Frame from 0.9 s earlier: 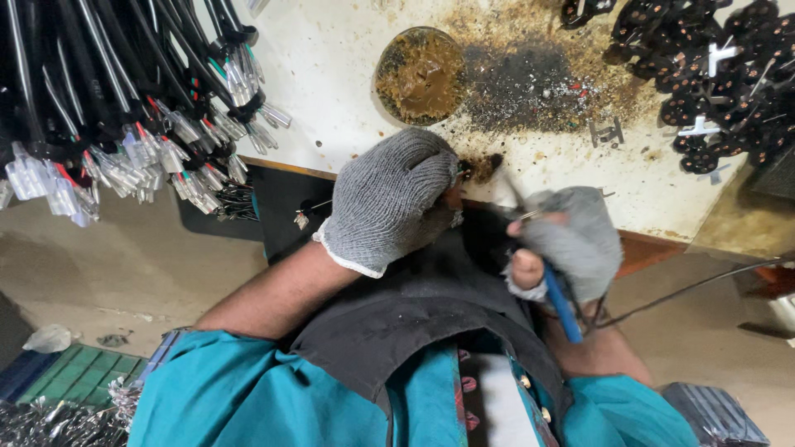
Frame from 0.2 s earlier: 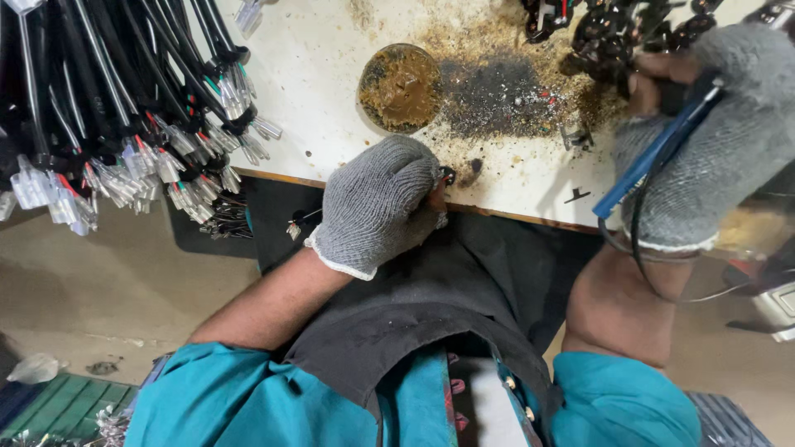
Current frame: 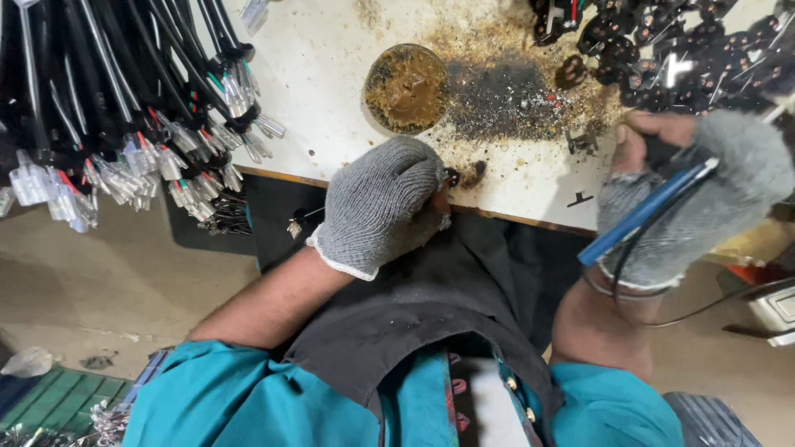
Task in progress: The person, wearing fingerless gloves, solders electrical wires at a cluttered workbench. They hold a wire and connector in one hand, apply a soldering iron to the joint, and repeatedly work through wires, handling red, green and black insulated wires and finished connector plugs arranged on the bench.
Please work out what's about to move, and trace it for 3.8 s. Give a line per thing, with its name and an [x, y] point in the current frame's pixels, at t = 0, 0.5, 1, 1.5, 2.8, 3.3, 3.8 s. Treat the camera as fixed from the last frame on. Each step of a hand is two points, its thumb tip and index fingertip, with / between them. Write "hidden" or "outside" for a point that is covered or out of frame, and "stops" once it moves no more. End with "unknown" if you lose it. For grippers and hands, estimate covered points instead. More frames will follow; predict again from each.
blue-handled soldering iron: [677, 186] [679, 183] [548, 232] [514, 210] [552, 224] [542, 221] [510, 254]
black wire harness with round connector: [450, 178] [449, 178] [446, 177] [448, 178] [550, 19] stops
round black contact disc: hidden hidden [497, 176] [492, 164] [487, 153] [477, 170] hidden
left hand: [442, 212]/[439, 178] [441, 219]/[436, 185] [440, 197]/[437, 182] [438, 212]/[436, 184] [445, 154]/[444, 119] [426, 236]/[442, 202] [415, 193]/[433, 175]
right hand: [667, 106]/[696, 98] [613, 115]/[613, 114] [492, 189]/[505, 187] [483, 192]/[472, 172] [522, 178]/[513, 151] [501, 188]/[501, 178] [474, 276]/[492, 241]

